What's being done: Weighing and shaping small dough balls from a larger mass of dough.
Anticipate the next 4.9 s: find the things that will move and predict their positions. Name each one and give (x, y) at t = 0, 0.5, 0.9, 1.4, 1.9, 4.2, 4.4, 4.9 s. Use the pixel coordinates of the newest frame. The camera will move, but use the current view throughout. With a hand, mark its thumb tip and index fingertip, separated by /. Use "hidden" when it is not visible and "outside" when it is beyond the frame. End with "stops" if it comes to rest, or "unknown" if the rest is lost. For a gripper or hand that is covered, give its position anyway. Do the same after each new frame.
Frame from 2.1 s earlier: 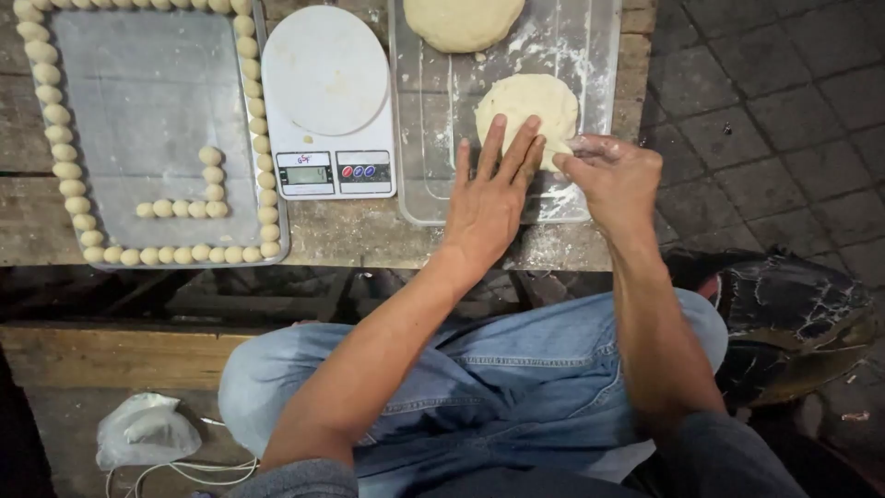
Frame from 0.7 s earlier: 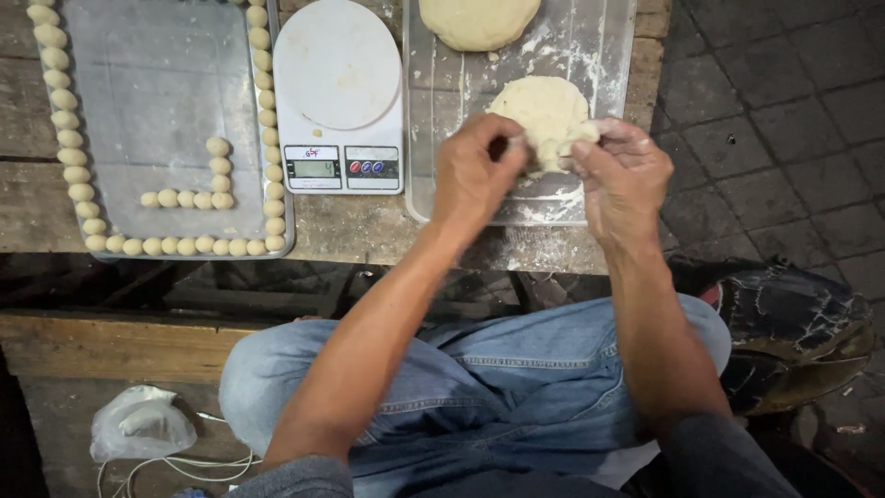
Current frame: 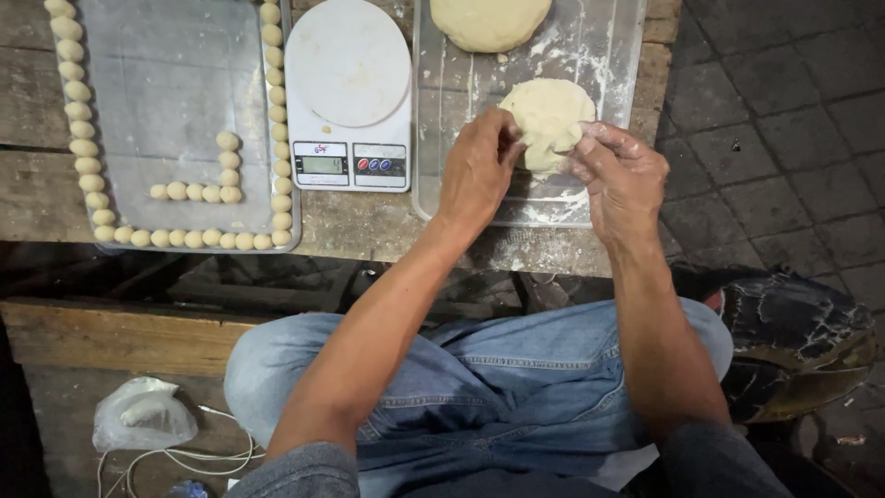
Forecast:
small dough ball: (568, 138) (550, 142) (382, 67) (361, 74) (541, 131) hidden hidden hidden
left hand: (522, 145)/(516, 134) (551, 163)/(549, 128) (382, 67)/(364, 50) (355, 78)/(335, 58) (528, 141)/(528, 133) (583, 213)/(589, 189) (544, 132)/(584, 108) (563, 203)/(580, 188)
right hand: (582, 143)/(589, 130) (567, 142)/(587, 136) (588, 127)/(587, 128) (587, 130)/(589, 124) (533, 155)/(561, 120) (658, 193)/(604, 141) (532, 228)/(546, 171) (587, 139)/(607, 87)

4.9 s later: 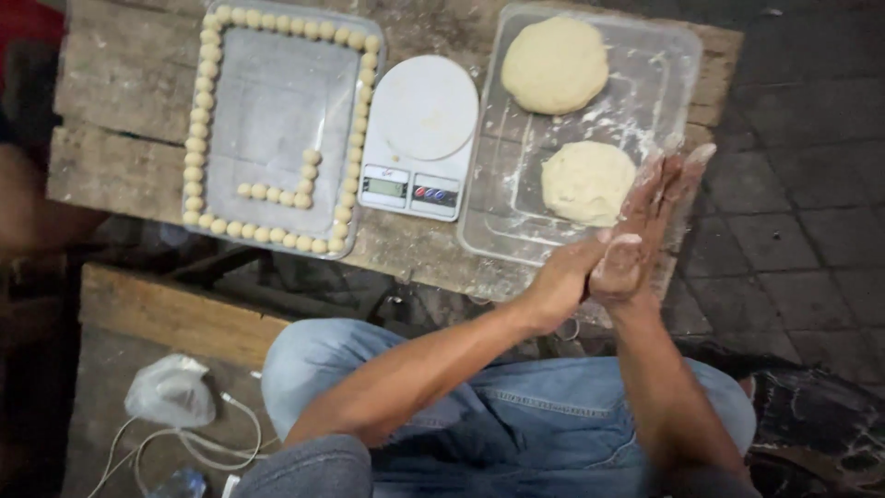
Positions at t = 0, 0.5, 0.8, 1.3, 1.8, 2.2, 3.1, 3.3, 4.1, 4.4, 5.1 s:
small dough ball: hidden hidden hidden (424, 104) (296, 134) (306, 140) (315, 146) stops
small dough ball: hidden hidden hidden hidden hidden hidden hidden hidden (620, 223) (638, 216) (460, 121)
left hand: (597, 256)/(615, 245) (608, 231)/(614, 226) (586, 223)/(588, 203) (446, 110)/(440, 95) (306, 133)/(299, 130) (293, 138)/(303, 145) (569, 243)/(589, 195) (551, 261)/(593, 203) (547, 246)/(593, 204) (595, 246)/(603, 190) (456, 123)/(451, 117)
right hand: (627, 199)/(650, 156) (541, 286)/(575, 211) (559, 287)/(584, 191) (653, 235)/(656, 173) (670, 226)/(632, 186) (649, 207)/(631, 188) (600, 228)/(616, 201) (602, 225)/(619, 203) (620, 227)/(638, 214) (644, 215)/(652, 200) (652, 201)/(652, 185)

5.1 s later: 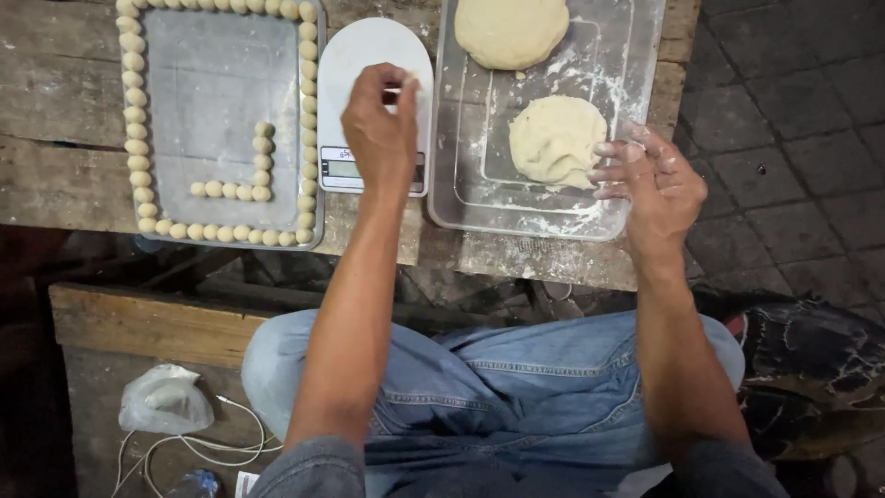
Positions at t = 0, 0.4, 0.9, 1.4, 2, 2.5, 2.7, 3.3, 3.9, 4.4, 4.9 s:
small dough ball: (412, 82) (382, 89) (382, 89) (382, 89) (382, 89) (378, 85) (381, 86) (523, 126) (571, 163) (577, 167) hidden
left hand: (412, 85)/(404, 78) (379, 74)/(348, 41) (535, 144)/(543, 129) (552, 183)/(563, 171) (504, 112)/(504, 99) (381, 97)/(366, 68) (392, 99)/(368, 68) (506, 131)/(516, 104) (566, 160)/(562, 140) (568, 135)/(571, 150) (580, 166)/(618, 162)
right hand: (625, 146)/(624, 129) (633, 141)/(631, 131) (577, 189)/(602, 178) (593, 183)/(603, 171) (629, 151)/(590, 156) (598, 164)/(573, 173) (572, 172)/(555, 179) (558, 174)/(576, 140) (574, 173)/(576, 169) (571, 167)/(586, 164) (599, 166)/(622, 83)

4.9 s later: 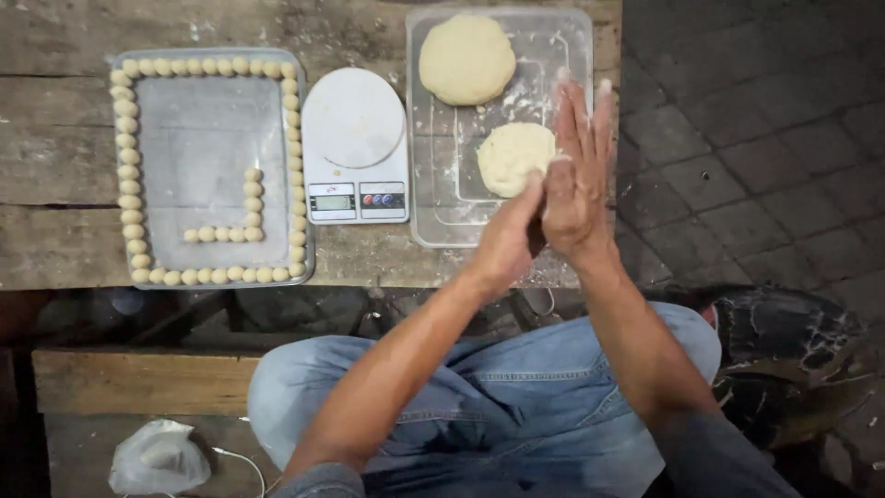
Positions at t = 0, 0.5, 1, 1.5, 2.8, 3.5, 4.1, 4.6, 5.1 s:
small dough ball: hidden hidden hidden hidden hidden hidden (222, 142) (241, 155) (246, 155)
left hand: (535, 173)/(567, 167) (456, 231)/(463, 180) (493, 226)/(469, 168) (490, 202)/(511, 163) (483, 224)/(496, 140) (449, 148)/(443, 141) (236, 140)/(221, 135) (240, 154)/(226, 132) (228, 159)/(207, 117)
right hand: (549, 168)/(557, 99) (465, 222)/(491, 92) (411, 241)/(435, 143) (448, 219)/(445, 148) (471, 196)/(481, 123) (548, 204)/(576, 146) (567, 192)/(558, 176) (569, 188)/(564, 174) (562, 189)/(566, 172)

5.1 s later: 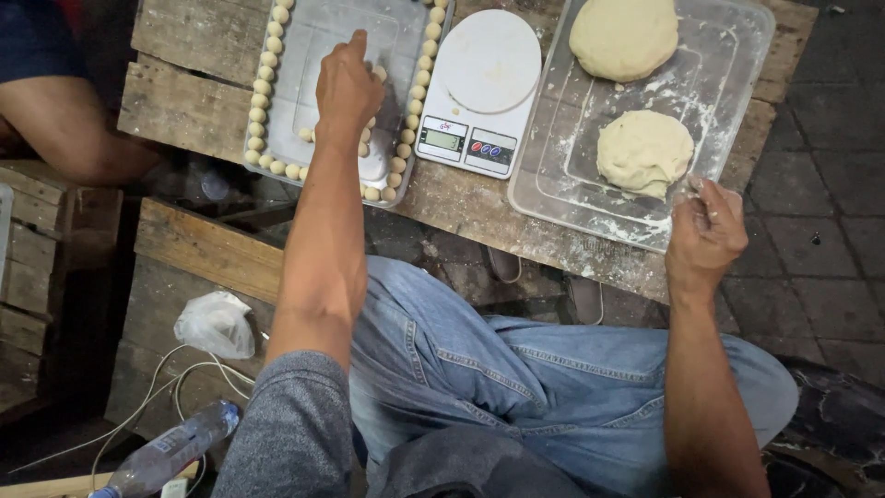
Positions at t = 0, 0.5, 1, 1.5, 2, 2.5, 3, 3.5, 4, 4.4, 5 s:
small dough piece: hidden hidden hidden hidden hidden (658, 190) (664, 210) (674, 186) (643, 179) (639, 174) (495, 74)
left hand: (363, 77)/(358, 31) (511, 107)/(521, 61) (605, 212)/(662, 169) (594, 205)/(662, 166) (596, 202)/(664, 168) (610, 204)/(660, 175) (605, 207)/(656, 174) (661, 214)/(677, 161) (649, 175)/(649, 161) (657, 177)/(647, 158) (486, 73)/(487, 74)
right hand: (683, 194)/(696, 178) (645, 196)/(679, 170) (646, 197)/(679, 169) (657, 195)/(675, 174) (654, 197)/(674, 176) (659, 195)/(672, 184) (671, 209)/(688, 203) (728, 209)/(697, 186) (681, 211)/(670, 180) (720, 210)/(670, 175) (729, 196)/(690, 188)

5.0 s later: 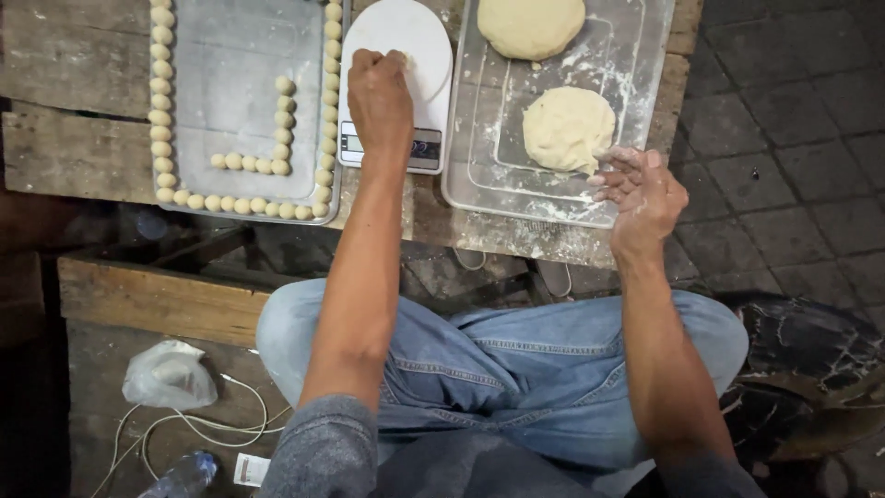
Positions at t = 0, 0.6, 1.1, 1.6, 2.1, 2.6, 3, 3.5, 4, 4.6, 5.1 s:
small dough piece: (408, 64) (404, 59) (400, 64) (396, 55) (396, 55) (399, 64) (401, 70) (513, 130) (541, 168) hidden hidden
left hand: (394, 65)/(395, 65) (384, 53)/(394, 30) (394, 76)/(385, 61) (343, 126)/(348, 135) (495, 269)/(511, 258) (412, 95)/(390, 65) (402, 84)/(389, 68) (517, 114)/(500, 99) (546, 144)/(544, 160) (534, 143)/(547, 155) (567, 179)/(580, 174)
right hand: (649, 156)/(615, 152) (638, 153)/(618, 151) (637, 156)/(619, 154) (639, 194)/(646, 193) (647, 231)/(637, 223) (626, 152)/(622, 160) (588, 132)/(587, 135) (544, 168)/(576, 124) (543, 173)/(566, 136) (546, 180)/(551, 133) (517, 240)/(530, 170)

